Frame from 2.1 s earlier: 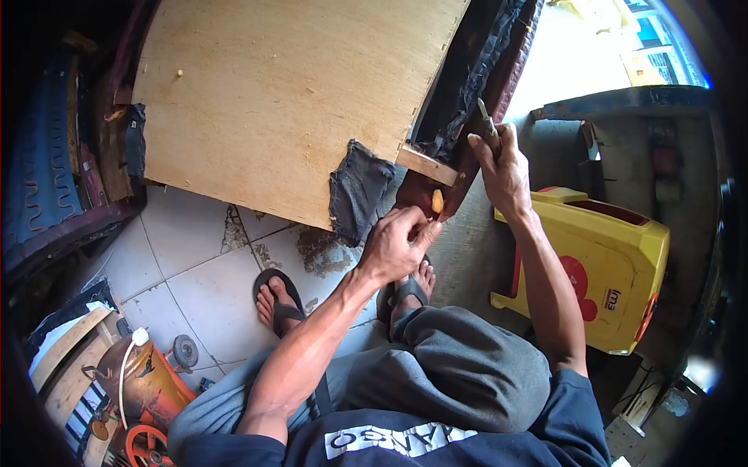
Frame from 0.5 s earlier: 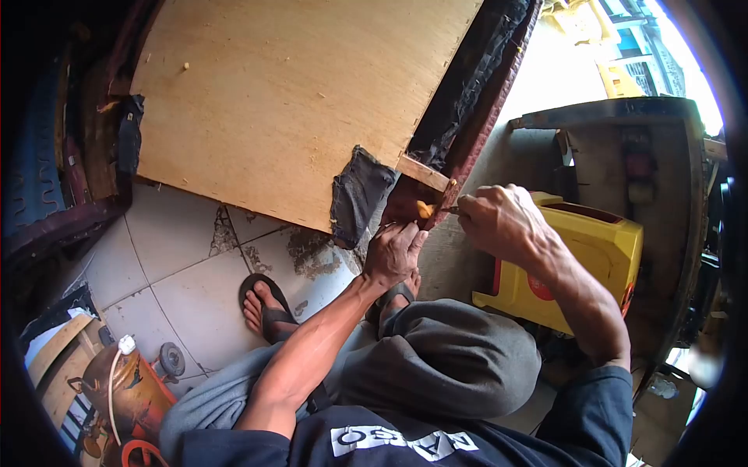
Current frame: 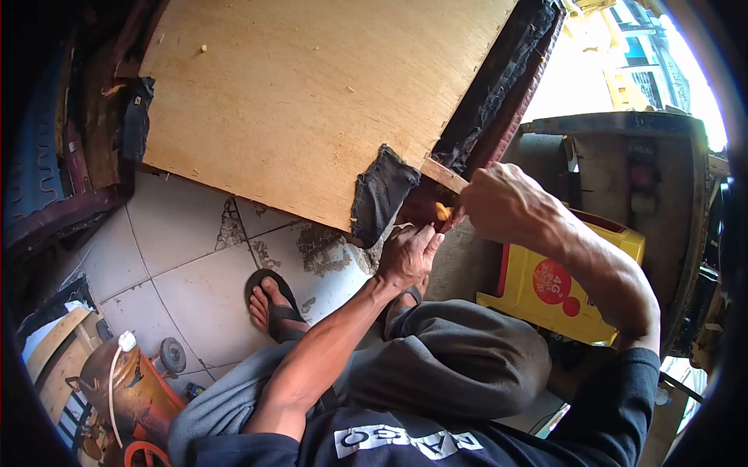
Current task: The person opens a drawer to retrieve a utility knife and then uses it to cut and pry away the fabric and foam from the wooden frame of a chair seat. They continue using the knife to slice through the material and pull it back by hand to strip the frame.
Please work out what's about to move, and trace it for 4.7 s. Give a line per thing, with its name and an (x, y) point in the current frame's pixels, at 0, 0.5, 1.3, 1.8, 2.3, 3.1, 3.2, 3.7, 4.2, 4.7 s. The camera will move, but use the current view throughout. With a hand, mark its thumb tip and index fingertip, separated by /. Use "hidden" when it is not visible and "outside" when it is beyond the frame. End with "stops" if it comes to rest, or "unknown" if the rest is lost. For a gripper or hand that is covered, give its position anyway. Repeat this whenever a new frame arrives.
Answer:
dark-handled metal prying tool: (462, 211) (463, 204) (452, 205) (470, 217) (464, 221) (487, 190) stops
plywood chair seat with maroon upholstery: (339, 88) (333, 100) (330, 112) (337, 86) (341, 79) (355, 77) (355, 76) (364, 60) (377, 51) (392, 45)
left hand: (442, 232)/(429, 238) (442, 234)/(430, 240) (440, 232)/(434, 242) (442, 233)/(427, 242) (438, 231)/(426, 239) (454, 227)/(438, 233) (451, 231)/(438, 234) (457, 213)/(447, 215) (461, 212)/(449, 208) (471, 209)/(463, 207)
right hand: (480, 201)/(483, 207) (482, 200)/(486, 203) (467, 216)/(473, 217) (485, 227)/(484, 213) (455, 228)/(453, 219) (479, 187)/(471, 197) stops

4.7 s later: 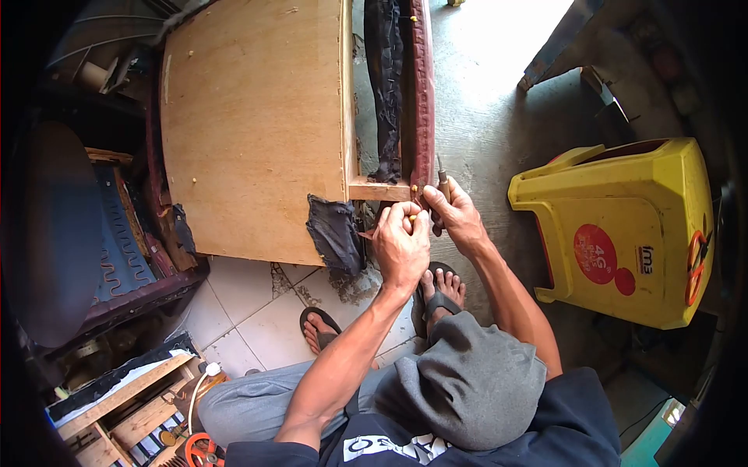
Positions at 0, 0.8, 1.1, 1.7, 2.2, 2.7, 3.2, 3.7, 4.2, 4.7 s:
dark-handled metal prying tool: (443, 184) (436, 195) (437, 195) (435, 185) (440, 211) (450, 210) (450, 209) (452, 207) (413, 208) (450, 204)
left hand: (425, 211)/(416, 212) (420, 210)/(413, 217) (420, 214)/(415, 219) (410, 208)/(403, 204) (412, 179)/(407, 178) (321, 168)/(315, 165) (259, 172)/(244, 165) (208, 205)/(195, 208) stops
right hand: (427, 184)/(428, 195) (438, 202)/(448, 206) (436, 203)/(447, 207) (436, 189)/(434, 196) (442, 216)/(446, 210) (451, 216)/(457, 210) (451, 217)/(457, 204) (455, 214)/(458, 204) (424, 218)/(430, 204) (452, 213)/(463, 208)

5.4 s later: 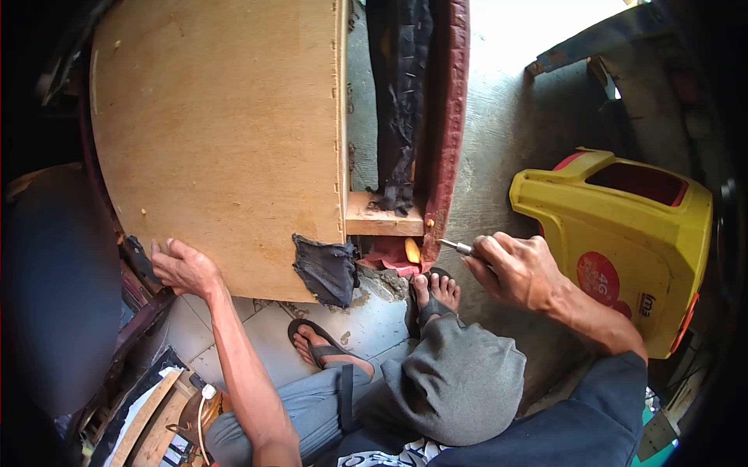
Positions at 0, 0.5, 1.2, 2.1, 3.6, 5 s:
dark-handled metal prying tool: (464, 249) (468, 243) (460, 236) (448, 245) (471, 238) (460, 221)
plywood chair seat with maroon upholstery: (251, 140) (244, 130) (228, 123) (253, 145) (248, 136) (243, 125)
left hand: (170, 240)/(155, 242) (167, 236)/(153, 239) (167, 234)/(152, 237) (170, 237)/(154, 240) (412, 253)/(402, 240) (428, 206)/(413, 206)
right hand: (469, 261)/(482, 254) (469, 255)/(482, 248) (459, 241)/(454, 228) (455, 262)/(468, 246) (468, 240)/(462, 244) (455, 219)/(444, 228)

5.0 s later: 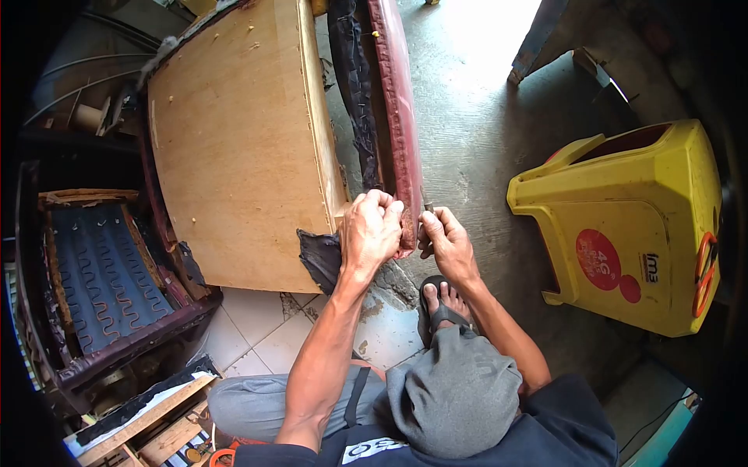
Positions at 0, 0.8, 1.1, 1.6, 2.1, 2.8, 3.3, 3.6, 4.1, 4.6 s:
dark-handled metal prying tool: (428, 212) (426, 208) (423, 229) (425, 221) (444, 225) (541, 359) (517, 447) (472, 454) hidden hidden
plywood chair seat with maroon upholstery: (257, 152) (251, 149) (254, 153) (254, 153) (255, 149) (324, 76) (413, 168) (409, 137) (251, 150) (251, 139)
left hand: (395, 201)/(387, 204) (396, 194)/(392, 207) (395, 194)/(395, 205) (401, 197)/(395, 207) (402, 206)/(391, 204) (396, 189)/(380, 183) (471, 231)/(458, 227) (463, 233)/(457, 226) (380, 255)/(383, 242) (337, 193)/(343, 187)
right hand: (424, 211)/(420, 223) (422, 211)/(419, 218) (424, 231)/(426, 236) (425, 226)/(425, 231) (443, 232)/(441, 239) (538, 366)/(531, 356) (517, 444)/(513, 437) (490, 462)/(494, 464) (505, 466)/outside outside

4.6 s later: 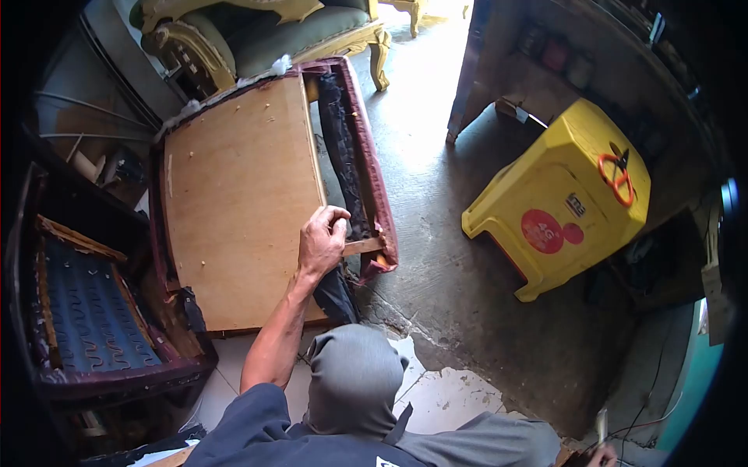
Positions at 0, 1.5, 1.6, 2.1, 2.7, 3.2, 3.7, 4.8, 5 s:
yellow utility knife: (602, 426) (337, 83) (335, 83) (341, 84) (339, 82) (335, 83) (350, 83) (350, 79) (354, 87)
left hand: (341, 216)/(344, 212) (275, 205)/(276, 198) stops
right hand: (604, 443)/(604, 445) (332, 91)/(347, 96) (331, 90)/(346, 97) (341, 92)/(350, 92) (333, 76)/(352, 98) (330, 80)/(348, 94) (340, 87)/(354, 94) (345, 90)/(351, 92) (347, 95)/(354, 96)

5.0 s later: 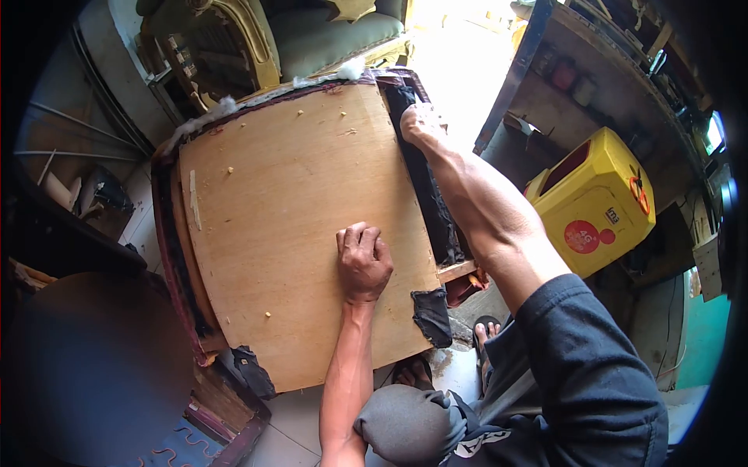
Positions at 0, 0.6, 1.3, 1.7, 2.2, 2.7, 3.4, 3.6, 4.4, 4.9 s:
yellow utility knife: (418, 103) (429, 133) (444, 172) (451, 190) (462, 218) (469, 242) (604, 244) (525, 255) (470, 163) (454, 233)
plywood chair seat with maroon upholstery: (313, 228) (313, 228) (313, 228) (313, 228) (313, 228) (313, 228) (313, 228) (313, 228) (313, 228) (359, 242)
right hand: (413, 111)/(416, 113) (429, 142)/(433, 142) (443, 177)/(453, 176) (451, 196)/(459, 199) (460, 224)/(468, 230) (467, 249)/(477, 255) (595, 256)/(581, 258) (525, 260)/(525, 262) (478, 164)/(471, 162) (456, 215)/(450, 220)

